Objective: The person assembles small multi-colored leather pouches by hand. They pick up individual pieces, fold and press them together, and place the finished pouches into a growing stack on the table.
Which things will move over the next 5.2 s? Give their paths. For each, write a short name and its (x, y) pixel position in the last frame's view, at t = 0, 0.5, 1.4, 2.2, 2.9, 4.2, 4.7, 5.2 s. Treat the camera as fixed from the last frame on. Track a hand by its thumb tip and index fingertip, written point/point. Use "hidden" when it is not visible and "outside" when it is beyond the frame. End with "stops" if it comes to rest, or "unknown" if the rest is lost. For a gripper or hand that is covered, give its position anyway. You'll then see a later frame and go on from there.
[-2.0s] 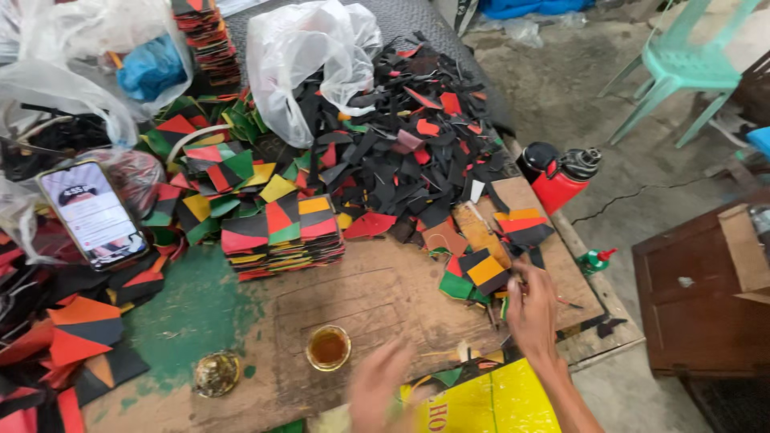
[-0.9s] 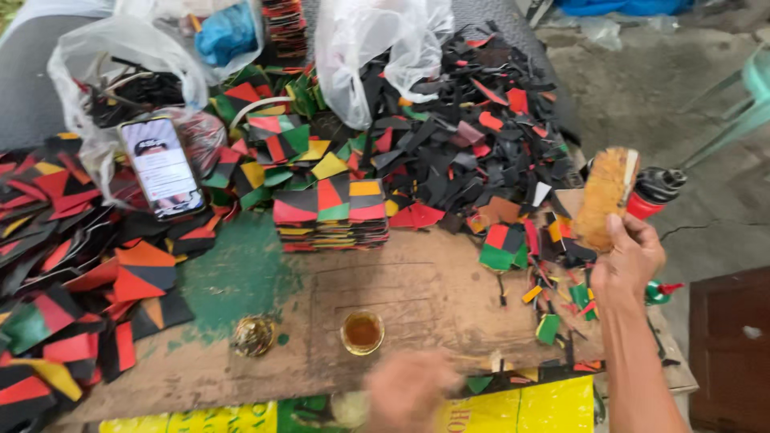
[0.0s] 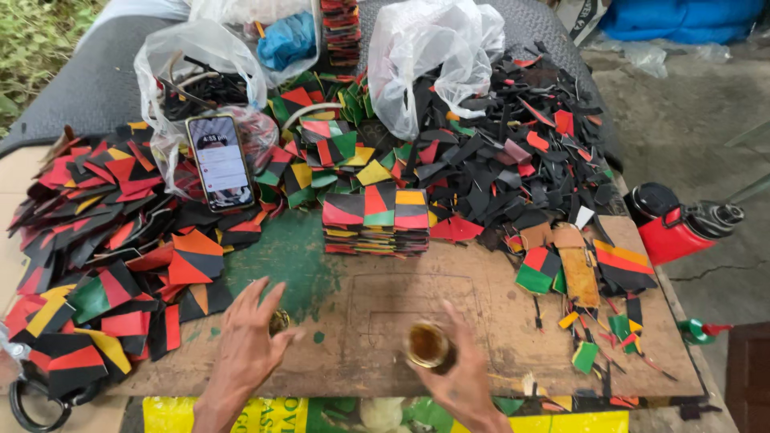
red and black leather piece: (343, 207) (352, 210) (346, 338) (343, 356) (372, 350) (412, 365) (406, 356) (401, 347)
left hand: (290, 325)/(276, 281) (357, 222)/(336, 188) (349, 383)/(337, 323) (340, 362)/(343, 347) (372, 353)/(364, 319) (423, 378)/(426, 349) (416, 368)/(418, 341) (413, 360)/(411, 332)
right hand: (412, 360)/(446, 302) (424, 371)/(455, 318) (467, 382)/(422, 349) (467, 386)/(445, 371) (459, 369)/(446, 368) (447, 390)/(445, 351) (442, 399)/(442, 366) (452, 406)/(441, 382)

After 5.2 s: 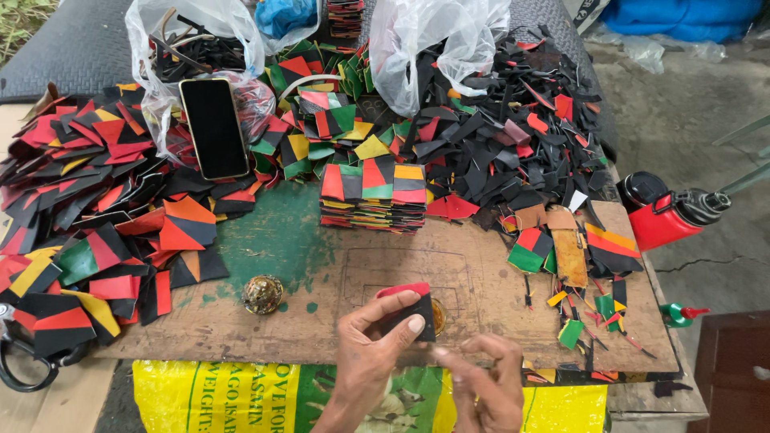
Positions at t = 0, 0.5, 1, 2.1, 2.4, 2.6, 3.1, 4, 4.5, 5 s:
red and black leather piece: (407, 310) (431, 318) (439, 290) (514, 169) (502, 266) (505, 277) (512, 264) (486, 264) stops
yellow, red and black leather piece: (377, 179) (377, 179) (377, 179) (377, 179) (377, 179) (377, 179) (377, 179) (377, 179) (377, 173) (377, 201)
left hand: (418, 323)/(416, 297) (441, 330)/(441, 306) (440, 305)/(435, 282) (474, 190)/(485, 179) (489, 264)/(493, 257) (490, 272)/(493, 263) (486, 262)/(488, 258) (384, 194)/(381, 150) (376, 189)/(375, 145) (371, 193)/(367, 183)
right hand: (454, 366)/(445, 343) (454, 349)/(458, 294) (471, 370)/(458, 332) (527, 282)/(540, 241) (543, 299)/(556, 266) (547, 303)/(559, 268) (545, 297)/(557, 258) (472, 341)/(435, 312) (454, 342)/(414, 321) (459, 346)/(438, 336)

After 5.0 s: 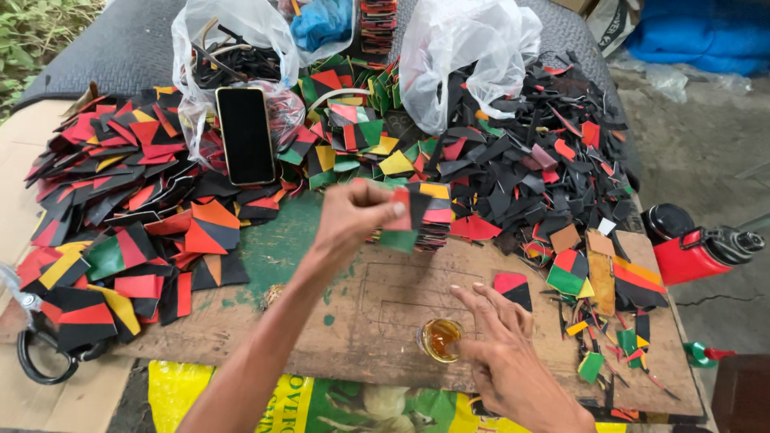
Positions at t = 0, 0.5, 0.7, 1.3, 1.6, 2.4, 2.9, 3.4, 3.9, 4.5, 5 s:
yellow, red and black leather piece: (403, 218) (395, 306) (419, 315) (445, 330) (445, 327) (434, 312) (400, 295) (406, 312) (438, 333) (439, 328) (430, 316)
left hand: (398, 210)/(394, 200) (399, 282)/(413, 279) (401, 307)/(411, 295) (447, 341)/(449, 312) (448, 338)/(448, 307) (442, 327)/(434, 292) (408, 300)/(374, 258) (404, 319)/(389, 268) (442, 348)/(446, 317) (446, 344)/(446, 307) (439, 334)/(434, 294)
right hand: (481, 369)/(460, 358) (481, 366)/(458, 355) (492, 363)/(470, 358) (468, 352)/(476, 314) (469, 358)/(472, 320) (465, 368)/(462, 340) (477, 367)/(457, 351) (489, 359)/(463, 353) (467, 349)/(471, 306) (464, 358)/(465, 321) (465, 379)/(457, 343)

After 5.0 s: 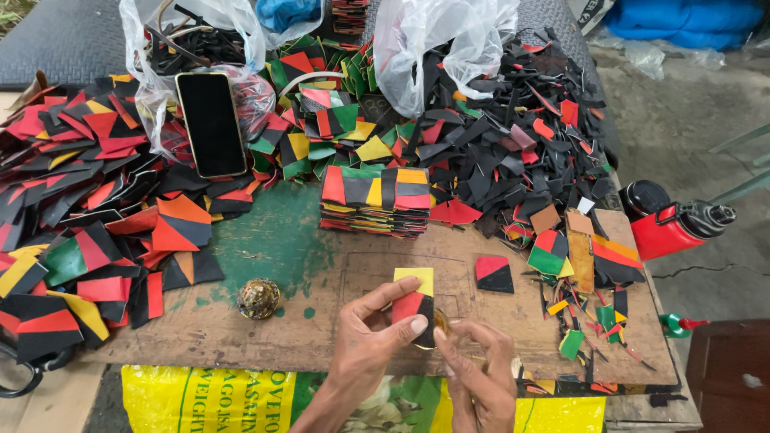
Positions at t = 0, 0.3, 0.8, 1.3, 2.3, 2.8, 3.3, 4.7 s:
yellow, red and black leather piece: (413, 307) (412, 307) (446, 279) (471, 261) (506, 273) (506, 273) (511, 277) (496, 275)
orange, black and red striped leather piece: (411, 189) (411, 189) (411, 189) (411, 189) (411, 189) (411, 189) (411, 189) (380, 216)
left hand: (422, 324)/(417, 284) (422, 325)/(415, 284) (443, 286)/(454, 260) (471, 268)/(475, 245) (501, 274)/(486, 246) (501, 268)/(481, 235) (408, 169)/(402, 147) (370, 205)/(373, 189)
right hand: (449, 368)/(439, 333) (451, 368)/(438, 343) (543, 321)/(561, 284) (556, 292)/(577, 254) (539, 298)/(547, 249) (532, 299)/(544, 250) (518, 292)/(528, 250) (463, 347)/(448, 340)

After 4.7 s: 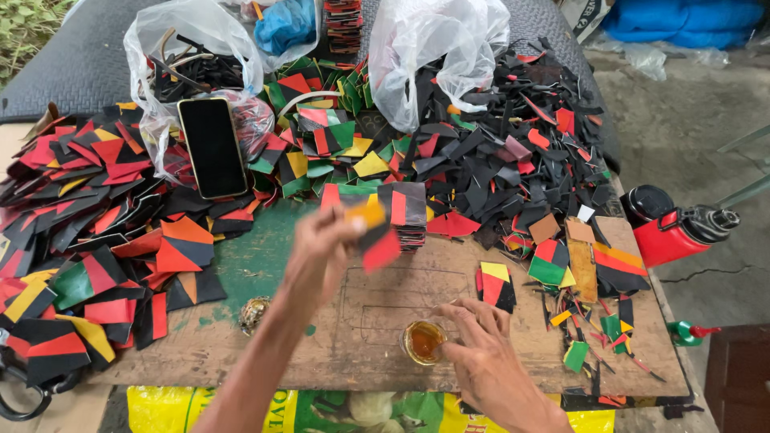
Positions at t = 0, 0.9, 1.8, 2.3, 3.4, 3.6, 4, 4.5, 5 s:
orange, black and red striped leather piece: (374, 233) (426, 342) (412, 323) (438, 315) (500, 287) (499, 290) (495, 285) stops
small red leather piece: (330, 196) (330, 196) (330, 196) (330, 196) (330, 196) (330, 196) (330, 196) (328, 198) (333, 223)
left hand: (362, 224)/(366, 207) (431, 357)/(432, 321) (423, 337)/(416, 304) (452, 324)/(445, 294) (488, 282)/(490, 276) (415, 245)/(423, 236) (333, 216)/(331, 180) (329, 205)/(323, 177) (326, 226)/(328, 209)
right hand: (460, 362)/(445, 355) (453, 356)/(455, 318) (451, 387)/(446, 360) (471, 370)/(470, 324) (518, 309)/(539, 266) (510, 305)/(530, 262) (501, 335)/(488, 308) (460, 368)/(439, 358) (460, 361)/(443, 357)

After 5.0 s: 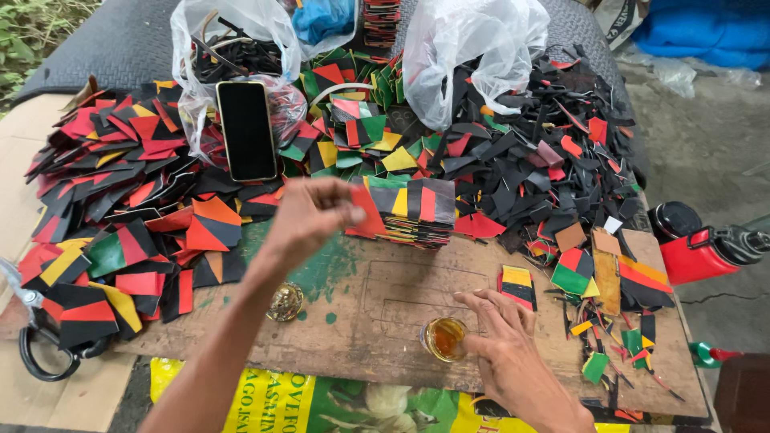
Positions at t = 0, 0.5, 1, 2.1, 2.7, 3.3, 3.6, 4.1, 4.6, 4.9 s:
small red leather piece: (365, 212) (431, 295) (453, 326) (448, 315) (466, 287) (491, 288) stops
left hand: (359, 214)/(362, 198) (415, 337)/(422, 310) (449, 345)/(454, 312) (447, 331)/(448, 297) (459, 304)/(458, 280) (488, 286)/(486, 278) (483, 290)/(478, 286) (482, 290)/(483, 289) (407, 205)/(410, 179) (391, 207)/(390, 167)
right hand: (484, 359)/(468, 353) (487, 336)/(478, 314) (472, 337)/(474, 302) (486, 369)/(475, 342) (505, 374)/(494, 341) (555, 354)/(560, 328) (552, 356)/(559, 328) (542, 357)/(549, 330) (523, 365)/(517, 347) (492, 368)/(475, 357)

